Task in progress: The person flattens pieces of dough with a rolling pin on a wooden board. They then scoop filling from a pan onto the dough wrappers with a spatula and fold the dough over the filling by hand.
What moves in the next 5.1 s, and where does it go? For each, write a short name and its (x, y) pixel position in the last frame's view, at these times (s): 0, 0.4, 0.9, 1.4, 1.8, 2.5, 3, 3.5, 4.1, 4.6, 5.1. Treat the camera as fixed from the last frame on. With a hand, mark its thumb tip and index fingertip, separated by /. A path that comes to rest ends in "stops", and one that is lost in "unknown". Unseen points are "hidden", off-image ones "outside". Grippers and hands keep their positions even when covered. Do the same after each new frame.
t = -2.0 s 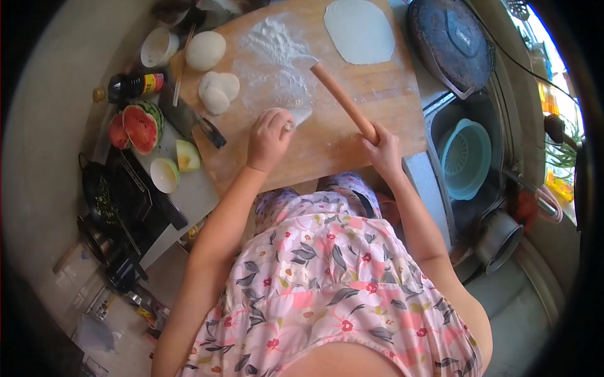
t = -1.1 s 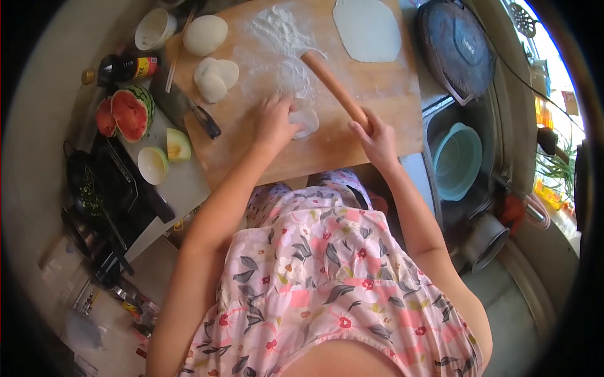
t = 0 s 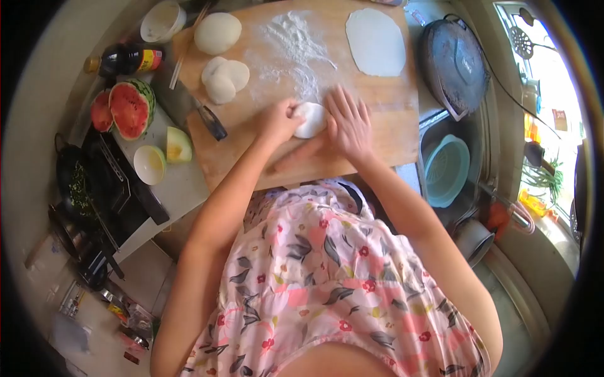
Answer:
wooden rolling pin: (316, 145) (317, 147) (314, 138) (319, 115) (310, 141) (311, 126) (310, 139) (311, 142) (330, 154) (344, 142) (341, 146)
dough piece: (308, 120) (310, 111) (309, 112) (306, 101) (298, 111) (294, 112) (297, 118) (297, 119) (303, 113) (303, 112) (309, 117)
left hand: (301, 111)/(295, 107) (301, 106)/(295, 98) (305, 116)/(297, 107) (307, 105)/(299, 103) (302, 115)/(298, 106) (304, 95)/(292, 93) (299, 93)/(294, 93) (299, 98)/(292, 97) (291, 98)/(286, 94) (310, 44)/(306, 32) (317, 106)/(303, 71)
right hand: (330, 118)/(330, 93) (331, 114)/(330, 89) (324, 100)/(324, 75) (311, 77)/(313, 50) (322, 99)/(324, 72) (307, 82)/(312, 57) (317, 99)/(319, 72) (315, 103)/(319, 76) (341, 135)/(349, 116) (366, 120)/(371, 115) (366, 120)/(370, 116)

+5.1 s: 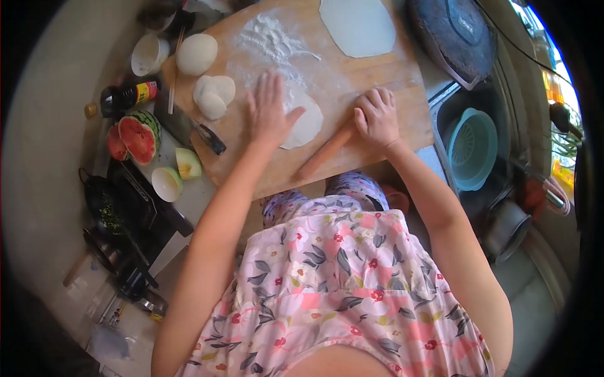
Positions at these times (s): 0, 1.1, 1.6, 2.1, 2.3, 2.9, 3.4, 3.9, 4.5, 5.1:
wooden rolling pin: (336, 142) (297, 112) (301, 133) (302, 128) (307, 140) (395, 102) (363, 96) (296, 111) (300, 107) (311, 146)
dough piece: (296, 119) (283, 108) (283, 108) (283, 108) (283, 108) (315, 132) (297, 114) stops
left hand: (303, 105)/(279, 73) (274, 115)/(249, 94) (292, 164)/(264, 138) (296, 166)/(268, 137) (284, 144)/(272, 126) (305, 145)/(299, 139) (272, 131)/(256, 123) (275, 96)/(252, 72) (277, 89)/(246, 64) (285, 175)/(266, 144)
right hand: (357, 109)/(361, 104) (310, 84)/(322, 65) (325, 132)/(329, 98) (328, 132)/(325, 101) (344, 141)/(332, 121) (382, 132)/(390, 136) (368, 130)/(377, 122) (313, 94)/(317, 63) (320, 88)/(334, 56) (345, 155)/(339, 129)

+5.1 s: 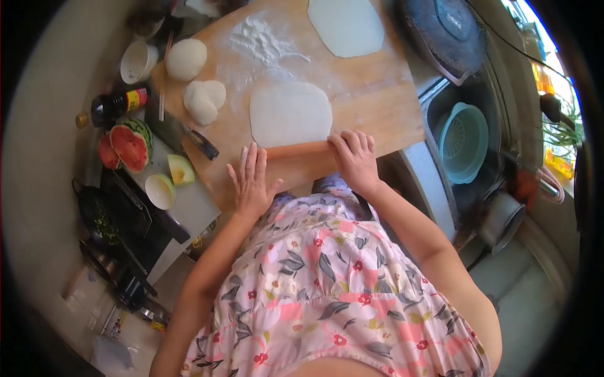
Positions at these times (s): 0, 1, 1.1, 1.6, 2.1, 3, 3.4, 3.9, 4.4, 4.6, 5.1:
wooden rolling pin: (304, 148) (296, 101) (298, 126) (286, 94) (281, 56) (258, 48) stops
dough piece: (291, 115) (292, 122) (293, 135) (291, 121) (289, 113) (301, 125) (373, 126) (374, 111) (375, 112) (374, 111) (379, 109)
left hand: (279, 177)/(258, 147) (271, 101)/(234, 76) (282, 155)/(247, 127) (267, 105)/(236, 80) (286, 129)/(264, 101) (282, 131)/(276, 128) (352, 102)/(347, 98) (354, 88)/(345, 72) (360, 82)/(353, 73) (335, 95)/(335, 82) (218, 115)/(197, 100)
right hand: (338, 155)/(331, 130) (319, 92)/(330, 60) (327, 148)/(338, 113) (308, 96)/(312, 66) (299, 62)/(301, 46) (321, 105)/(313, 97) (400, 95)/(397, 88) (381, 73)/(380, 64) (384, 74)/(388, 69) (365, 94)/(381, 70) (309, 81)/(302, 51)

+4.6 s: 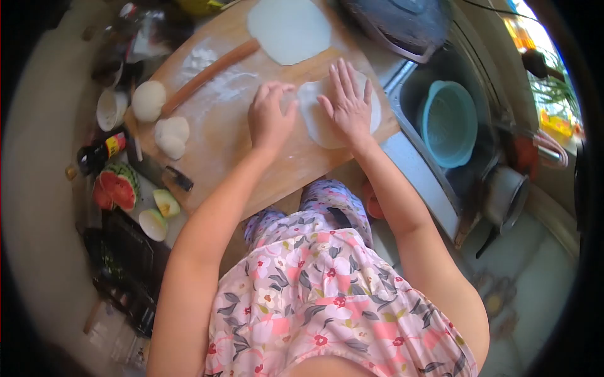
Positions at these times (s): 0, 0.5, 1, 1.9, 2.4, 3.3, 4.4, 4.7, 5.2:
wooden rolling pin: (209, 73) (209, 73) (229, 99) (252, 163) (249, 166) (246, 165) (247, 155) (254, 149) (248, 154)
dough piece: (338, 109) (352, 100) stops
dough piece: (179, 128) (179, 128) (179, 128) (179, 128) (188, 146) (232, 104) (229, 139) (234, 135) (236, 138)
dough piece: (172, 145) (173, 145) (179, 137) (162, 126) (166, 124) (173, 121) stops
left hand: (294, 103)/(291, 90) (188, 146)/(166, 136) (182, 138)/(168, 135) (179, 136)/(178, 116) (187, 141)/(187, 136) (227, 99)/(217, 104) (226, 160)/(203, 142) (232, 144)/(213, 130) (222, 137)/(221, 141)
right hand: (326, 94)/(337, 65) (263, 96)/(247, 68) (269, 85)/(258, 80) (276, 159)/(264, 148) (274, 165)/(259, 152) (270, 164)/(256, 151) (269, 135)/(248, 135) (271, 141)/(253, 136) (234, 119)/(218, 98)

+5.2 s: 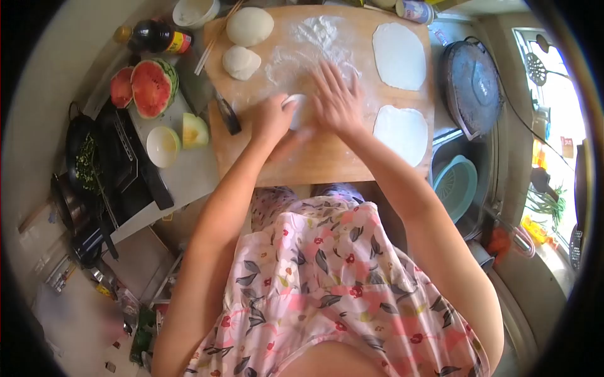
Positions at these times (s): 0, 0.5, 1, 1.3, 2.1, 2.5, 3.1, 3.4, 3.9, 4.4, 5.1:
wooden rolling pin: (313, 130) (318, 143) (324, 138) (321, 140) (312, 144) (299, 126) (306, 129) (315, 141) (324, 107) (313, 119) (318, 131)
dough piece: (298, 111) (309, 114) (311, 97) (304, 99) (283, 107) (281, 106) (291, 106) (291, 101) (307, 122) (309, 121) (307, 114)
left hand: (293, 104)/(286, 106) (298, 100)/(296, 106) (296, 95)/(295, 92) (300, 99)/(300, 105) (280, 106)/(279, 98) (292, 102)/(289, 93) (301, 103)/(297, 97) (293, 93)/(287, 89) (308, 102)/(300, 102) (306, 98)/(296, 101) (307, 114)/(302, 106)
right hand: (316, 95)/(315, 69) (332, 117)/(328, 93) (326, 121)/(326, 92) (298, 64)/(298, 41) (320, 120)/(331, 103) (305, 91)/(324, 75) (315, 99)/(333, 88) (321, 119)/(334, 101) (307, 76)/(310, 56) (312, 83)/(318, 59) (325, 100)/(328, 76)

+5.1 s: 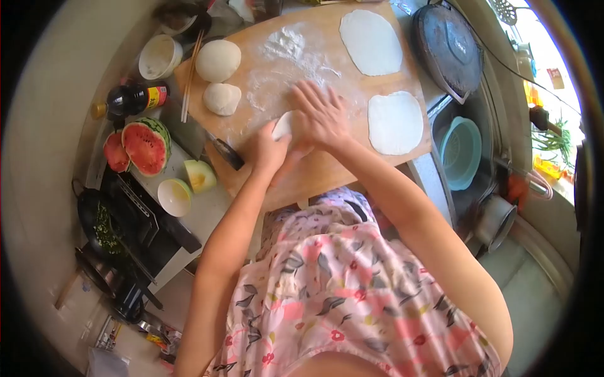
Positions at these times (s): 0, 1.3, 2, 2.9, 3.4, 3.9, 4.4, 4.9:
wooden rolling pin: (304, 147) (317, 161) (300, 126) (309, 123) (305, 143) (310, 168) (305, 95) (290, 73)
dough piece: (289, 130) (284, 135) (284, 137) (300, 128) (300, 128) (300, 128) (300, 128) (302, 121)
left hand: (289, 131)/(281, 124) (269, 122)/(266, 116) (280, 123)/(274, 119) (284, 116)/(269, 91) (294, 158)/(262, 131) (295, 205)/(274, 172) (291, 74)/(271, 46) (297, 108)/(292, 95)
right hand: (301, 113)/(297, 87) (325, 141)/(324, 114) (278, 98)/(277, 72) (318, 118)/(328, 89) (322, 160)/(333, 129) (340, 177)/(339, 156) (323, 58)/(334, 37) (323, 78)/(322, 65)

